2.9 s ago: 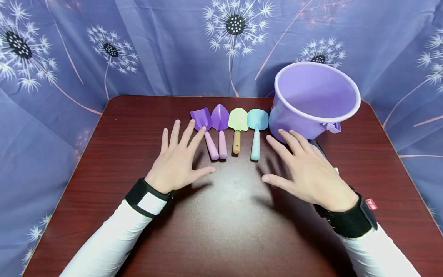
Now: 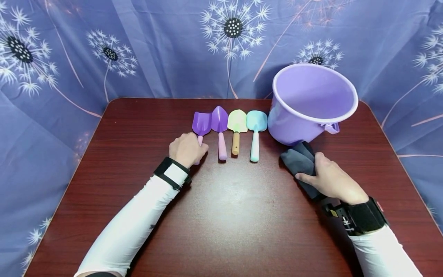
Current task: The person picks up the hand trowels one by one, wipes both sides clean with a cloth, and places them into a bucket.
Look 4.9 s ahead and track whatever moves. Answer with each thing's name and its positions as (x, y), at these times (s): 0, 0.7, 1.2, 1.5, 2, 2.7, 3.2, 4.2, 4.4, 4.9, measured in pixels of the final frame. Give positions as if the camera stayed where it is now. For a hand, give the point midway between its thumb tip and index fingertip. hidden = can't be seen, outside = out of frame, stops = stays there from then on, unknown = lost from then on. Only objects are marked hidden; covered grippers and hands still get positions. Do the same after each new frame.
purple square trowel with pink handle: (201, 135) (194, 136) (187, 135) (183, 131) (181, 119) (194, 121) (207, 122) (220, 131) (220, 130) (217, 128)
folded dark gray cloth: (305, 167) (301, 166) (298, 162) (292, 161) (285, 149) (267, 137) (248, 125) (243, 121) (248, 117) (256, 111)
left hand: (201, 150) (190, 145) (182, 146) (178, 142) (175, 133) (185, 136) (199, 136) (209, 144) (208, 144) (205, 142)
right hand: (307, 170) (301, 165) (303, 163) (296, 159) (293, 144) (284, 140) (269, 124) (256, 121) (263, 117) (273, 111)

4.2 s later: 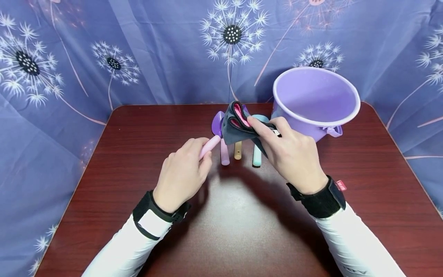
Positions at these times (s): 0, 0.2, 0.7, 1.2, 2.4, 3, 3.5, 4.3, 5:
folded dark gray cloth: (242, 126) (248, 122) (256, 116) (247, 120) (239, 133) (249, 122) (252, 121) (237, 135) (232, 139)
right hand: (256, 126) (263, 121) (272, 116) (265, 123) (254, 136) (267, 124) (269, 123) (252, 137) (248, 143)

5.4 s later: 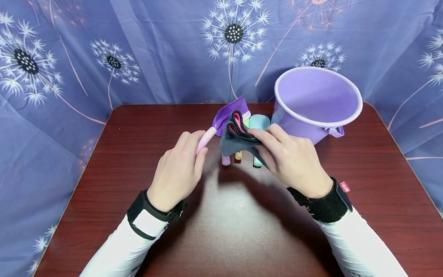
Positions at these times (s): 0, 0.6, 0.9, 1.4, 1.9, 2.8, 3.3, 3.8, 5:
purple square trowel with pink handle: (215, 128) (216, 131) (218, 132) (221, 134) (221, 136) (219, 136) (223, 134) (224, 133) (221, 131)
folded dark gray cloth: (239, 137) (250, 127) (253, 125) (249, 126) (241, 133) (237, 138) (248, 128) (257, 120) (239, 135)
left hand: (207, 142) (207, 145) (207, 146) (212, 148) (214, 152) (215, 150) (212, 150) stops
right hand: (256, 139) (268, 128) (270, 126) (266, 128) (258, 135) (254, 140) (265, 129) (275, 122) (255, 139)

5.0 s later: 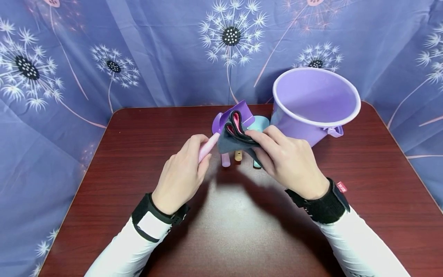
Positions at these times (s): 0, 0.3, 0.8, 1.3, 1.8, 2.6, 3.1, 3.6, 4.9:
purple square trowel with pink handle: (219, 132) (216, 131) (209, 128) (217, 134) (221, 136) (220, 136) (219, 134) stops
folded dark gray cloth: (237, 136) (235, 140) (240, 139) (238, 140) (249, 128) (266, 112) (259, 118) (246, 127) (256, 120)
left hand: (210, 149) (207, 147) (200, 142) (203, 147) (207, 148) (205, 146) stops
right hand: (253, 140) (251, 142) (259, 138) (258, 139) (268, 127) (285, 114) (278, 120) (264, 129) (274, 121)

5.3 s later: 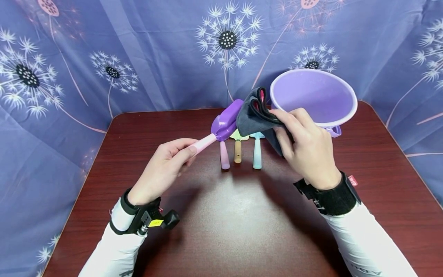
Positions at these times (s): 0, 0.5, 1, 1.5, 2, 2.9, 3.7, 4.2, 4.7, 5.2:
purple square trowel with pink handle: (216, 135) (215, 133) (216, 132) (215, 132) (214, 130) (215, 132) (214, 129) stops
folded dark gray cloth: (258, 117) (253, 121) (244, 130) (235, 140) (242, 135) (257, 120) (250, 125) (243, 132) (237, 139) (233, 143)
right hand: (276, 118) (272, 121) (262, 130) (255, 139) (260, 134) (275, 120) (266, 127) (259, 133) (254, 140) (253, 142)

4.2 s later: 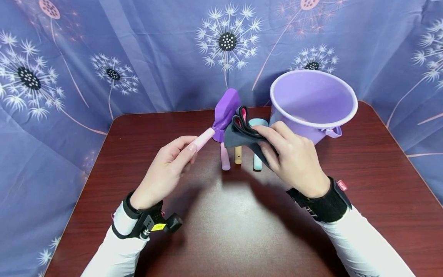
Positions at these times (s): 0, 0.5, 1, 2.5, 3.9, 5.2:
purple square trowel with pink handle: (214, 129) (212, 127) (213, 129) (216, 136) (217, 136) (253, 87)
folded dark gray cloth: (244, 133) (237, 140) (234, 144) (255, 125) (239, 147) (253, 165)
left hand: (202, 147) (201, 146) (201, 147) (203, 152) (207, 150) (239, 98)
right hand: (259, 134) (254, 141) (253, 143) (272, 126) (254, 146) (263, 164)

